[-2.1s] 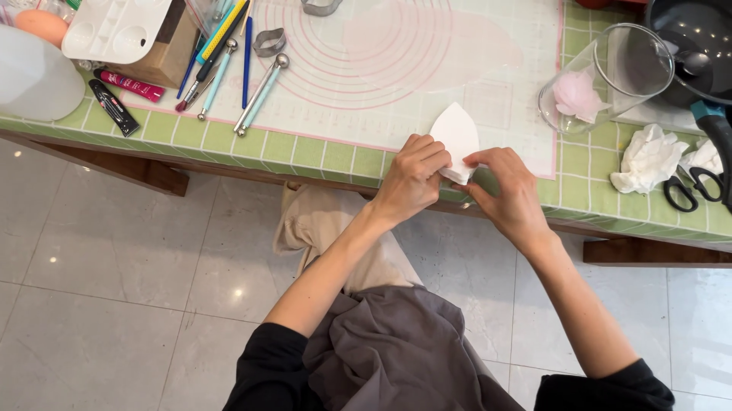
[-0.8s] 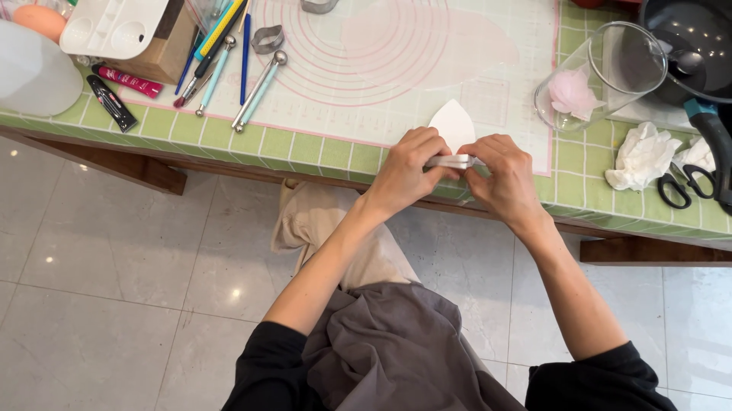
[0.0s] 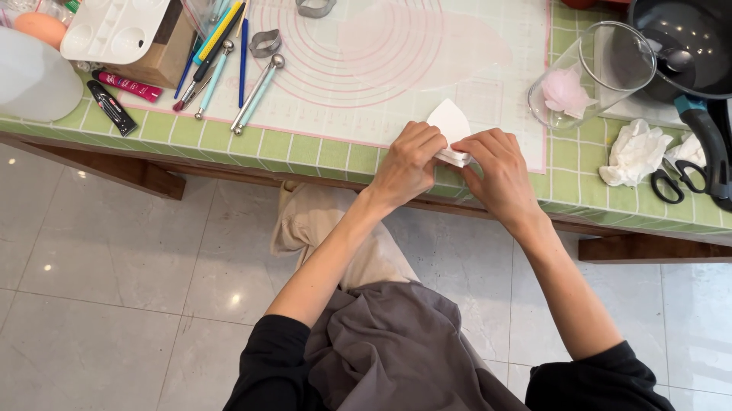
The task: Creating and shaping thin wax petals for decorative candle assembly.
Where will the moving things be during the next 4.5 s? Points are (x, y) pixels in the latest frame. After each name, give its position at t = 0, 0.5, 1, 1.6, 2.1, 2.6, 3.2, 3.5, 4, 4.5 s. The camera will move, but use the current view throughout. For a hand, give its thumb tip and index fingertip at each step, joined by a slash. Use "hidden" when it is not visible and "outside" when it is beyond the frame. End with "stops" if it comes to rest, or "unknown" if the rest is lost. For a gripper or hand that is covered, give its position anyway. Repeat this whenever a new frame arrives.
left hand: (431, 152)/(437, 155) (442, 161)/(443, 141) (443, 157)/(444, 141) (441, 157)/(440, 143) (437, 151)/(443, 132) (433, 140)/(445, 136) (436, 139)/(442, 136) (446, 167)/(445, 139) (434, 145)/(441, 144) (449, 162)/(450, 139)
right hand: (464, 171)/(458, 147) (472, 157)/(458, 146) (465, 163)/(456, 137) (462, 161)/(455, 136) (461, 147)/(454, 133) (464, 149)/(455, 136) stops

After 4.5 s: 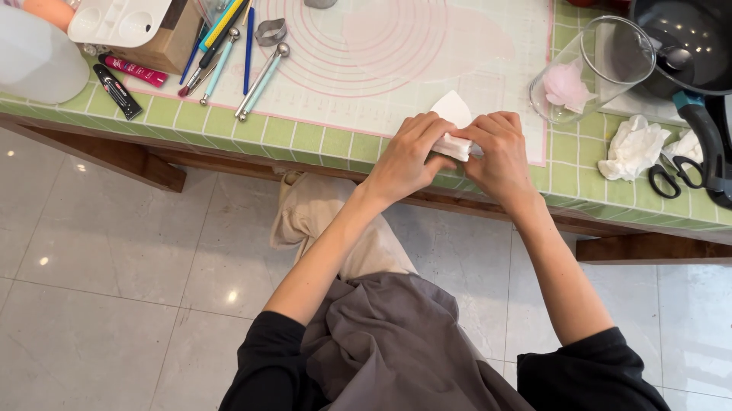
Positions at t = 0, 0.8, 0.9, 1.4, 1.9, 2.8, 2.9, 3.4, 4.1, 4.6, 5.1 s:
white leaf-shaped silicone mold half: (453, 130) (454, 128) (454, 129) (451, 129) (453, 130) (471, 119) (472, 119) (468, 117) (468, 118) (475, 144) (469, 123)
white leaf-shaped silicone mold half: hidden hidden hidden hidden hidden (478, 131) (478, 134) (474, 129) hidden hidden (470, 161)
left hand: (448, 159)/(449, 136) (444, 145)/(459, 128) (445, 145)/(457, 125) (452, 159)/(453, 150) (453, 162)/(448, 156) (444, 135)/(460, 117) (445, 137)/(457, 117) (445, 137)/(453, 112) (459, 143)/(457, 134) (452, 175)/(449, 166) (431, 126)/(440, 122)
right hand: (465, 150)/(455, 135) (465, 152)/(462, 136) (465, 152)/(461, 138) (469, 154)/(454, 138) (459, 160)/(457, 144) (462, 147)/(467, 129) (462, 149)/(466, 124) (460, 142)/(465, 128) (470, 140)/(460, 128) (453, 203)/(442, 198) (451, 186)/(438, 182)

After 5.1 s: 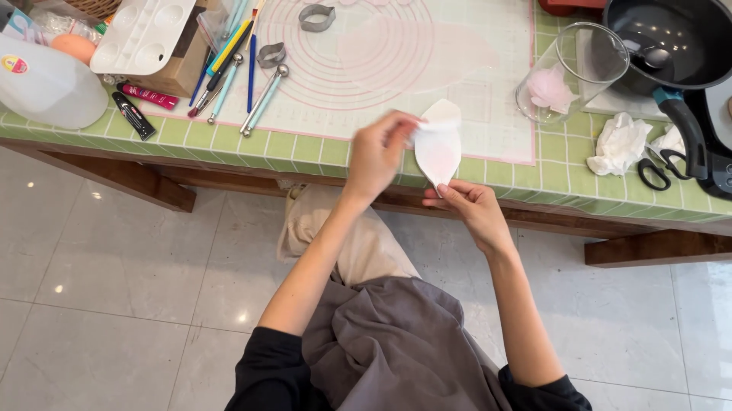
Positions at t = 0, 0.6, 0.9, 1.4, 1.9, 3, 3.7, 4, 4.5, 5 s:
white leaf-shaped silicone mold half: (437, 119) (335, 123) stops
white leaf-shaped silicone mold half: (438, 151) (437, 135) (436, 136) (437, 128) stops
thin pink wax petal: (440, 156) (440, 156) (444, 157) (430, 141) (471, 173) (459, 184) (459, 193) stops
teal ball tool with large steel tip: (265, 102) (265, 102) (265, 102) (265, 102) (265, 102) (384, 164) (428, 185) (437, 204) (437, 196) (424, 194)
left hand: (418, 131)/(427, 127) (375, 172)/(367, 159) (439, 183)/(437, 160) (427, 141)/(426, 139) (478, 205)/(473, 179) (394, 176)/(381, 166) (426, 191)/(415, 196) (438, 210)/(423, 199) (436, 202)/(420, 204) (430, 197)/(420, 189)
right hand: (443, 188)/(431, 186) (443, 186)/(434, 178) (440, 187)/(433, 176) (452, 188)/(444, 202) (535, 149)/(456, 114) (511, 158)/(462, 127) (509, 165)/(465, 146) (519, 168)/(454, 137) (529, 171)/(470, 146) (517, 165)/(468, 134)

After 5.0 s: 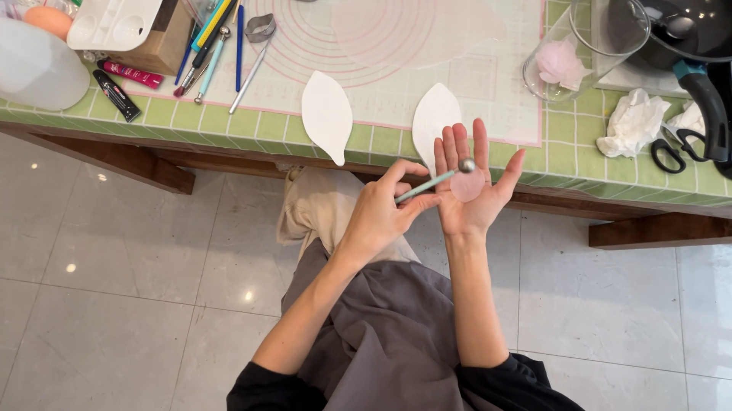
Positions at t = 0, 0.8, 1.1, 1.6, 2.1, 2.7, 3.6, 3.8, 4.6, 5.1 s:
teal ball tool with large steel tip: (426, 186) (422, 171) (416, 189) (413, 179) (411, 186) (419, 187) (419, 180) (419, 171) (431, 190) (434, 182)
left hand: (432, 189)/(422, 180) (417, 176)/(409, 181) (421, 195)/(403, 187) (409, 184)/(400, 190) (413, 188)/(393, 194) (421, 194)/(401, 191) (421, 187)/(400, 188) (417, 178)/(402, 186) (430, 186)/(419, 188) (433, 186)/(418, 191)
right hand: (527, 155)/(475, 120) (514, 145)/(466, 121) (510, 146)/(466, 121) (506, 144)/(464, 128) (499, 143)/(463, 130) (506, 144)/(461, 124) (505, 143)/(460, 126) (502, 144)/(458, 125) (507, 147)/(459, 126) (507, 148)/(461, 132)

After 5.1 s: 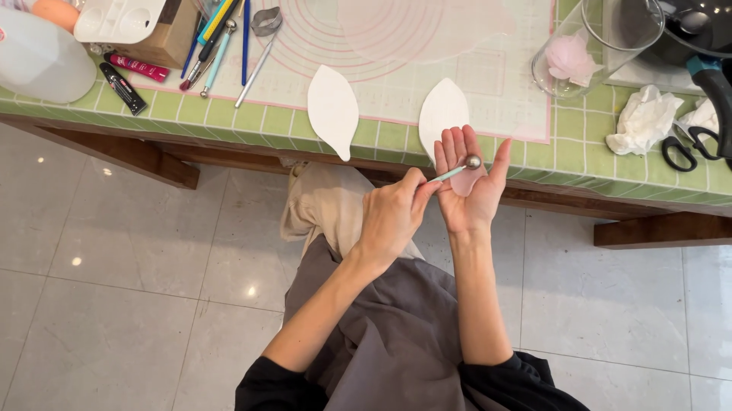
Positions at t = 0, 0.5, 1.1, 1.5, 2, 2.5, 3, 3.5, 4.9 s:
thin pink wax petal: (465, 177) (466, 175) (472, 175) (475, 179) (464, 178) (444, 185) (407, 164) (407, 179) (407, 175)
teal ball tool with large steel tip: (438, 179) (439, 202) (427, 198) (429, 193) (352, 123) (265, 81) stops
left hand: (436, 183)/(421, 188) (435, 211)/(428, 212) (426, 204)/(415, 204) (424, 196)/(416, 199) (346, 134)/(349, 141) (334, 102)/(322, 96) (405, 151)/(396, 149) (391, 166)/(400, 149) (394, 158)/(398, 153)
right hand: (511, 144)/(465, 128) (522, 146)/(464, 122) (525, 146)/(470, 123) (522, 144)/(471, 124) (505, 142)/(461, 124) (488, 147)/(440, 126) (421, 161)/(408, 136) (416, 175)/(398, 169) (415, 171)/(398, 164)

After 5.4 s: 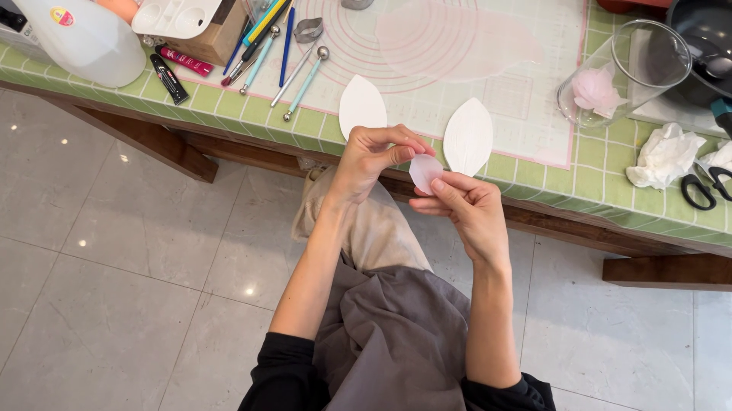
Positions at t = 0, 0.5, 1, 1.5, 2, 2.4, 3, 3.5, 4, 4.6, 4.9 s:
thin pink wax petal: (427, 174) (444, 157) (449, 124) outside outside outside outside outside outside hidden hidden
thin pink wax petal: hidden hidden hidden hidden hidden (537, 66) (549, 145) (560, 131) (562, 155) (553, 182) (556, 182)
left hand: (415, 152)/(420, 150) (424, 145)/(433, 128) (443, 113)/(445, 102) outside outside (530, 74)/(540, 73) (532, 151)/(549, 149) (556, 150)/(560, 137) (558, 149)/(559, 144) (545, 176)/(539, 178) (546, 177)/(541, 173)
right hand: (440, 182)/(428, 172) (452, 172)/(441, 163) (479, 158)/(469, 145) (603, 171)/(586, 162) (610, 178)/(582, 166) (616, 181)/(585, 165) (636, 199)/(600, 179) (609, 172)/(590, 159) (565, 168)/(567, 155) (559, 182)/(558, 173) (565, 182)/(562, 175)

